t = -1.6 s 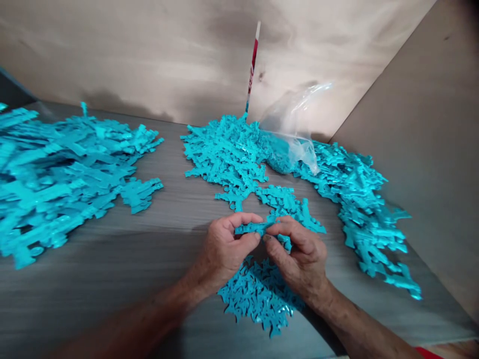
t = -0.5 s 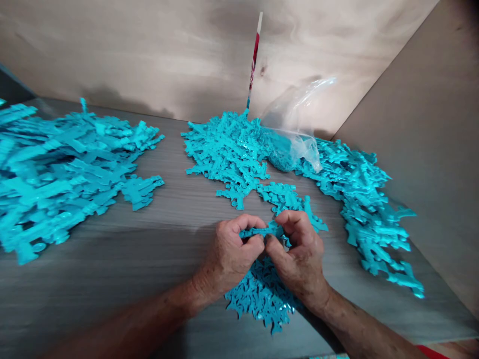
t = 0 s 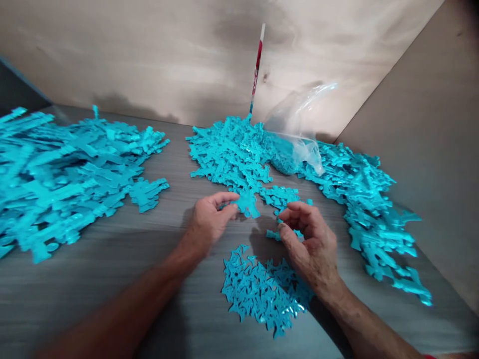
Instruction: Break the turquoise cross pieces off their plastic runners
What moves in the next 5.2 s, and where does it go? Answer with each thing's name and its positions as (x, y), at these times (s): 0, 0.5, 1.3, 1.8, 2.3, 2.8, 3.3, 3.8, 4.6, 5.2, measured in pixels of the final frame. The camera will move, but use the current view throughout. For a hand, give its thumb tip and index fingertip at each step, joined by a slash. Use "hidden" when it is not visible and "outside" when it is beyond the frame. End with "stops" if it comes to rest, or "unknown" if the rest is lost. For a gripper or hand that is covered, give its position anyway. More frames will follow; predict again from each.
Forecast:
turquoise plastic cross piece: (284, 235) (284, 235) (284, 235) (286, 236) (288, 237) (289, 238) (282, 254) (272, 268) (276, 250) (272, 244)
small turquoise plastic bit: hidden hidden hidden (261, 248) (268, 234) (295, 216) (284, 221) (280, 222) (285, 225) (271, 234)
left hand: (238, 207)/(237, 199) (224, 196)/(224, 185) (245, 250)/(243, 251) (254, 248)/(254, 254) (263, 238)/(262, 239) (268, 240)/(272, 232) (259, 228)/(260, 238) (260, 272)/(268, 264) (259, 246)/(260, 248) (257, 233)/(263, 230)
right hand: (284, 227)/(288, 209) (287, 234)/(280, 234) (281, 247)/(272, 251) (275, 250)/(268, 256) (274, 236)/(275, 245) (295, 213)/(296, 220) (289, 225)/(289, 228) (282, 224)/(283, 226) (290, 227)/(292, 232) (275, 239)/(277, 247)

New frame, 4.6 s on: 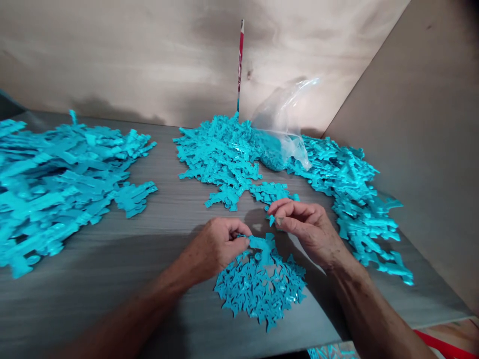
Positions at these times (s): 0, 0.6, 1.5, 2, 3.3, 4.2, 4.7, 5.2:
turquoise plastic cross piece: (262, 245) (257, 240) (256, 224) (253, 229) (258, 220) stops
small turquoise plastic bit: (272, 220) (259, 231) hidden hidden hidden hidden hidden hidden
left hand: (249, 243)/(251, 245) (246, 231)/(251, 227) (251, 228)/(251, 223) (247, 236)/(249, 230) stops
right hand: (276, 222)/(278, 227) (262, 235)/(265, 243) (266, 232)/(259, 234) (264, 236)/(257, 232) (263, 234)/(264, 237) (259, 235)/(261, 240) (258, 236)/(262, 241) (258, 237)/(264, 237)

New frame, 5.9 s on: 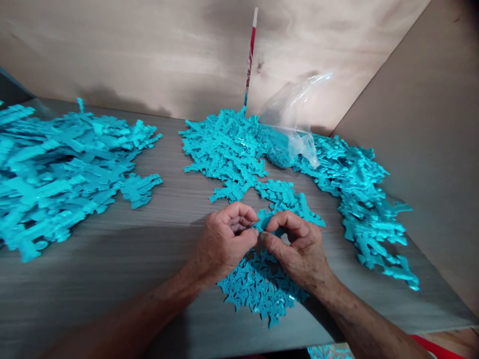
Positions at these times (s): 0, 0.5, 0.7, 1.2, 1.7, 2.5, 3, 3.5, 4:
right hand: (265, 235)/(269, 237) (265, 236)/(268, 239) (264, 237)/(267, 239) (265, 237)/(267, 241) (265, 239)/(265, 242) stops

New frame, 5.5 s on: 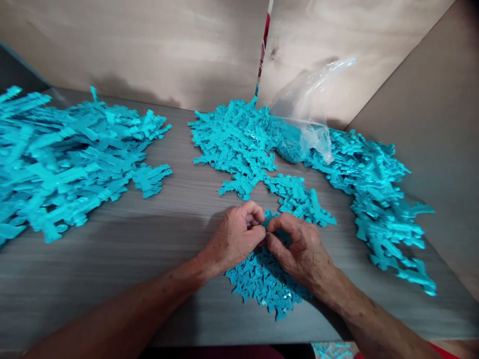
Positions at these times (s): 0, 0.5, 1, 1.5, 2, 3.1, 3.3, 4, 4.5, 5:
turquoise plastic cross piece: (269, 218) (269, 219) (269, 219) (269, 219) (269, 211) (279, 211) stops
left hand: (257, 232)/(261, 226) (257, 232)/(261, 226) (257, 233)/(261, 226) (258, 232)/(261, 226) (266, 219)/(260, 213) (266, 226)/(269, 221) (268, 225)/(271, 215) (268, 226)/(270, 217) (270, 225)/(271, 218) (268, 225)/(270, 222)
right hand: (269, 235)/(270, 240) (268, 234)/(270, 240) (269, 234)/(270, 240) (269, 234)/(269, 239) (275, 230)/(277, 233) (278, 226)/(281, 230) (282, 227)/(284, 233) (280, 225)/(283, 233) stops

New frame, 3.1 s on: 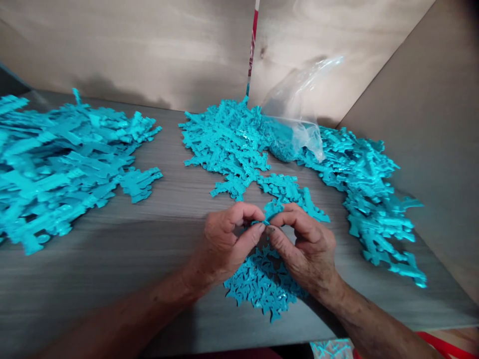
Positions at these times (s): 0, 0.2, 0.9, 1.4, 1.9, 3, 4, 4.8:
turquoise plastic cross piece: (270, 212) (270, 212) (271, 212) (270, 211) (270, 213) (274, 216) (276, 226) (279, 229)
left hand: (258, 228)/(261, 223) (259, 226)/(262, 216) (259, 228)/(262, 218) (261, 227)/(262, 220) (260, 227)/(262, 224) (257, 228)/(266, 222) (260, 236)/(267, 232) (259, 239)/(270, 236)
right hand: (270, 227)/(273, 232) (274, 228)/(276, 235) (272, 226)/(275, 234) (271, 226)/(273, 234) (270, 229)/(273, 236) (275, 230)/(272, 233) (284, 242)/(276, 242) (281, 245)/(274, 242)

